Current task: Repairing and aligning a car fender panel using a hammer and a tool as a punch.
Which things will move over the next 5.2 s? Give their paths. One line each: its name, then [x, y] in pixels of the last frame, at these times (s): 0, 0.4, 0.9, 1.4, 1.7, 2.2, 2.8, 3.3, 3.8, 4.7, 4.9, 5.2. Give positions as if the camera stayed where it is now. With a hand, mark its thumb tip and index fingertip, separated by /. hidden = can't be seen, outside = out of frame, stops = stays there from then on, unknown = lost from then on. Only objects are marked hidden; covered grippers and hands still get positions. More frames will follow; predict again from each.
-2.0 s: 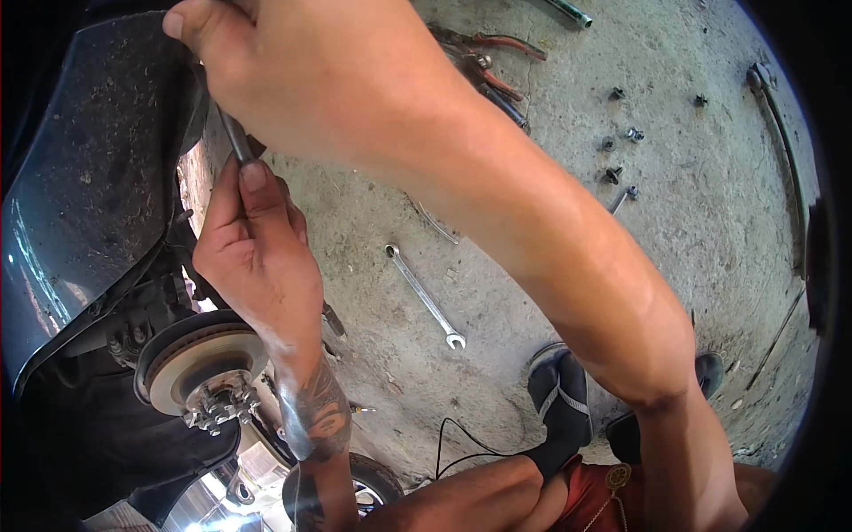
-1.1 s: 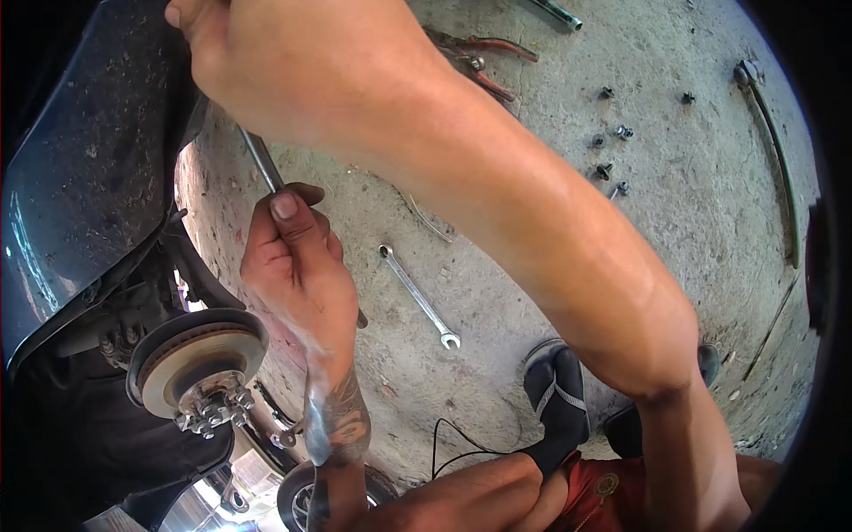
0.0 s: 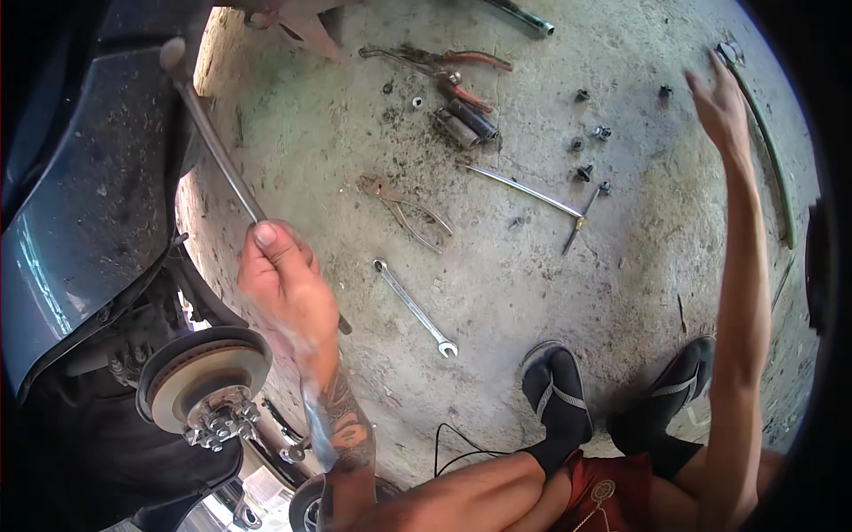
ball-peen hammer with wooden handle: [769, 136] [769, 131] [755, 217] outside [337, 270] [574, 197] [569, 193] [547, 440] [536, 418] [477, 120] [355, 70] [487, 427]
large dark T-handle wrench with chisel-ended crossbar: [242, 193] [227, 193] [258, 184] [246, 191] [252, 181] [247, 183] [216, 180] [228, 184] [224, 192] [235, 181] [238, 184] [247, 184]
left hand: [261, 219]/[299, 249] [234, 210]/[270, 246] [248, 219]/[274, 253] [248, 209]/[273, 242] [253, 202]/[274, 223] [260, 211]/[275, 236] [234, 209]/[253, 224] [239, 210]/[264, 234] [235, 217]/[257, 238] [238, 210]/[261, 230] [241, 213]/[267, 231] [254, 211]/[278, 231]
right hand: [683, 61]/[698, 41] [740, 78]/[752, 71] [722, 189]/[686, 165] [424, 268]/[414, 192] [354, 193]/[385, 158] [499, 176]/[513, 178] [499, 202]/[520, 199] [440, 69]/[487, 126] [424, 103]/[491, 153] [414, 116]/[471, 164] [336, 100]/[414, 141] [625, 152]/[480, 119]

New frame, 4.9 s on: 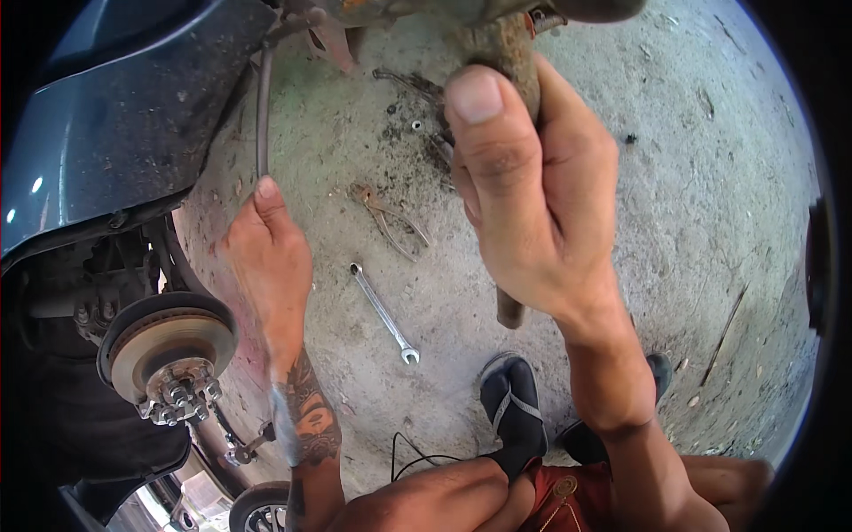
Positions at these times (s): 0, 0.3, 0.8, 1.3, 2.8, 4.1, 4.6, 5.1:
ball-peen hammer with wooden handle: [503, 73] [559, 93] [540, 155] [503, 119] [504, 127] [527, 194] [576, 222] [656, 213]
large dark T-handle wrench with chisel-ended crossbar: [262, 153] [268, 157] [248, 155] [254, 159] [252, 147] [291, 165] [313, 181] [361, 209]
left hand: [263, 177]/[273, 206] [272, 180]/[282, 208] [257, 179]/[263, 204] [259, 179]/[266, 203] [262, 171]/[266, 201] [284, 183]/[291, 214] [302, 205]/[303, 224] [345, 237]/[338, 252]
right hand: [450, 84]/[458, 128] [573, 113]/[505, 119] [628, 88]/[505, 139] [464, 136]/[460, 166] [477, 153]/[466, 174] [517, 147]/[506, 172] [554, 188]/[556, 191] [655, 139]/[657, 86]

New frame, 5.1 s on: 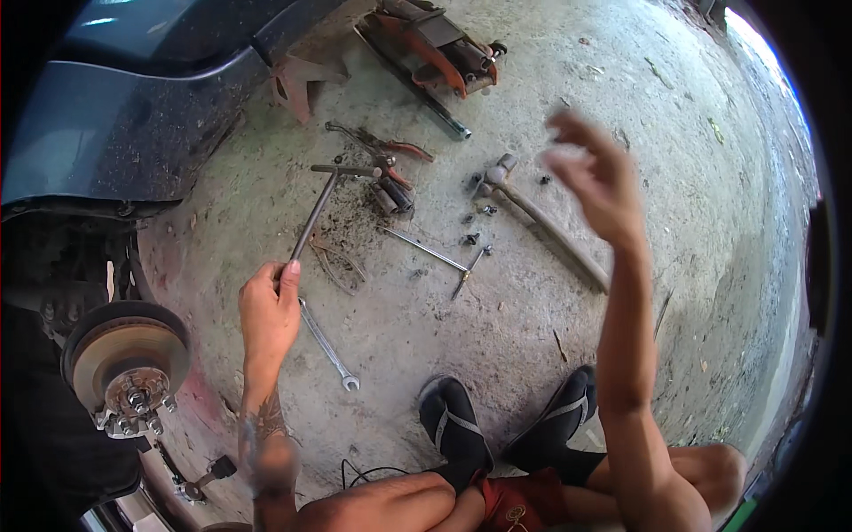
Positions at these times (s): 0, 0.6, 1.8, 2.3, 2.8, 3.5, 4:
ball-peen hammer with wooden handle: [543, 219] [543, 219] [543, 219] [540, 210] [543, 211] [428, 190] [485, 186]
large dark T-handle wrench with chisel-ended crossbar: [304, 239] [309, 254] [287, 237] [218, 213] [207, 188] [221, 195] [265, 216]
left hand: [289, 263]/[282, 277] [300, 286]/[293, 285] [278, 276]/[276, 287] [221, 247]/[216, 256] [208, 217]/[200, 227] [216, 226]/[214, 233] [257, 238]/[248, 245]
right hand: [552, 169]/[557, 126] [762, 271]/[792, 263] [518, 187]/[528, 151] [539, 225]/[547, 205] [537, 223]/[546, 205] [417, 233]/[428, 247] [454, 222]/[450, 243]

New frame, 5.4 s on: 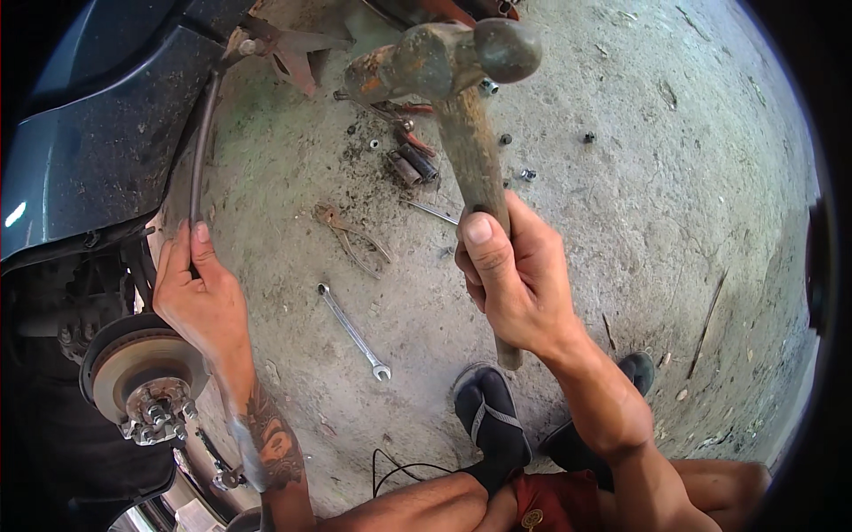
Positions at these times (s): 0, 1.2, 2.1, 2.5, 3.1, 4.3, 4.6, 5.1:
ball-peen hammer with wooden handle: hidden [695, 170] [668, 212] [433, 190] [506, 188] [413, 124] [503, 196] [530, 188]
large dark T-handle wrench with chisel-ended crossbar: [196, 193] [224, 192] [213, 197] [218, 185] [199, 190] [219, 187] [241, 196] [207, 193]
left hand: [198, 225]/[188, 222] [222, 230]/[217, 218] [215, 228]/[212, 218] [218, 223]/[215, 215] [204, 220]/[193, 219] [221, 217]/[219, 213] [239, 226]/[231, 222] [210, 223]/[199, 225]

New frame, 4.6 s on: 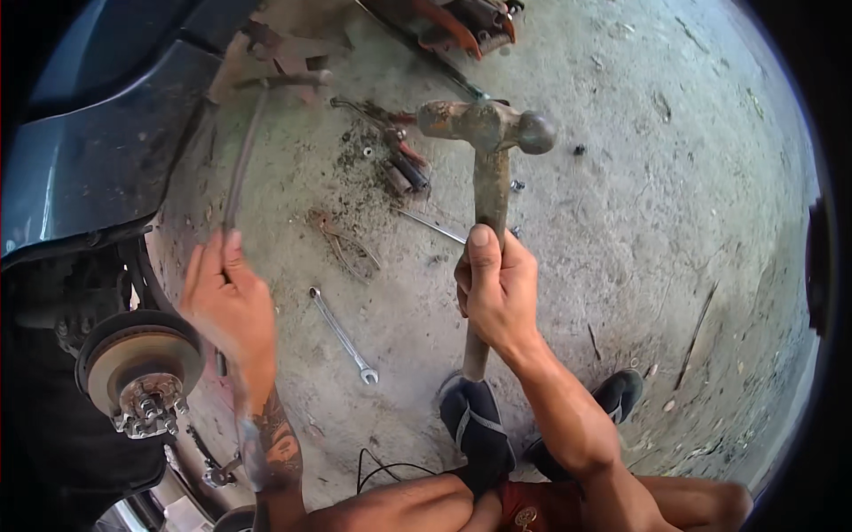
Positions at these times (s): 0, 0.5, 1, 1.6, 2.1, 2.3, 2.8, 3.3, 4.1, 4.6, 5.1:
ball-peen hammer with wooden handle: [490, 206] [511, 201] [462, 197] [579, 153] [452, 205] [487, 201] [573, 150] [551, 145] stops
large dark T-handle wrench with chisel-ended crossbar: [234, 199] [202, 196] [195, 198] [213, 199] [231, 202] [204, 198] [259, 256] [267, 349] [169, 231] stops
left hand: [231, 230]/[225, 225] [204, 225]/[194, 226] [200, 224]/[197, 223] [211, 228]/[210, 223] [222, 231]/[217, 226] [213, 234]/[209, 235] [250, 288]/[250, 299] [269, 362]/[274, 377] [185, 273]/[187, 278] [200, 262]/[204, 273] [200, 260]/[211, 270]
right hand: [480, 226]/[473, 258] [500, 239]/[483, 272] [457, 257]/[442, 286] [560, 235]/[457, 234] [441, 233]/[436, 265] [475, 229]/[464, 268] [537, 128]/[549, 115] [204, 109]/[208, 145] [212, 124]/[217, 152] [207, 128]/[209, 154] [207, 128]/[210, 152]

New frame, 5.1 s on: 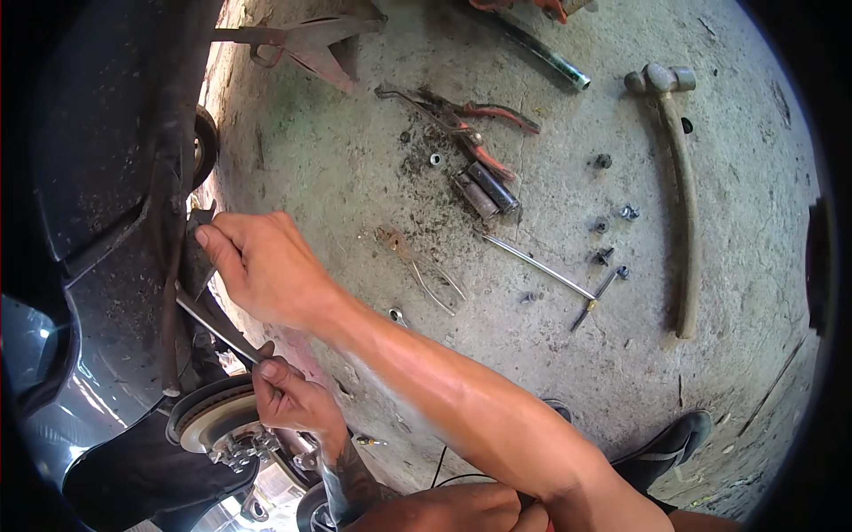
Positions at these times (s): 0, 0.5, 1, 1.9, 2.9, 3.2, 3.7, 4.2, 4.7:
large dark T-handle wrench with chisel-ended crossbar: [221, 332] [235, 318] [249, 328] [229, 327] [383, 378] [389, 385] [413, 366] [398, 380] [356, 370]
left hand: [260, 362]/[277, 348] [255, 349]/[266, 336] [262, 365]/[274, 348] [252, 370]/[265, 354] [379, 391]/[383, 396] [387, 404]/[392, 406] [414, 381]/[414, 387] [396, 396]/[402, 398] [346, 402]/[344, 388]
right hand: [209, 234]/[227, 252] [220, 216]/[239, 229] [627, 184]/[636, 161] [200, 204]/[226, 223] [210, 225]/[200, 188] [222, 216]/[222, 190] [215, 177]/[213, 153] [223, 181]/[220, 109] [605, 166]/[608, 112]

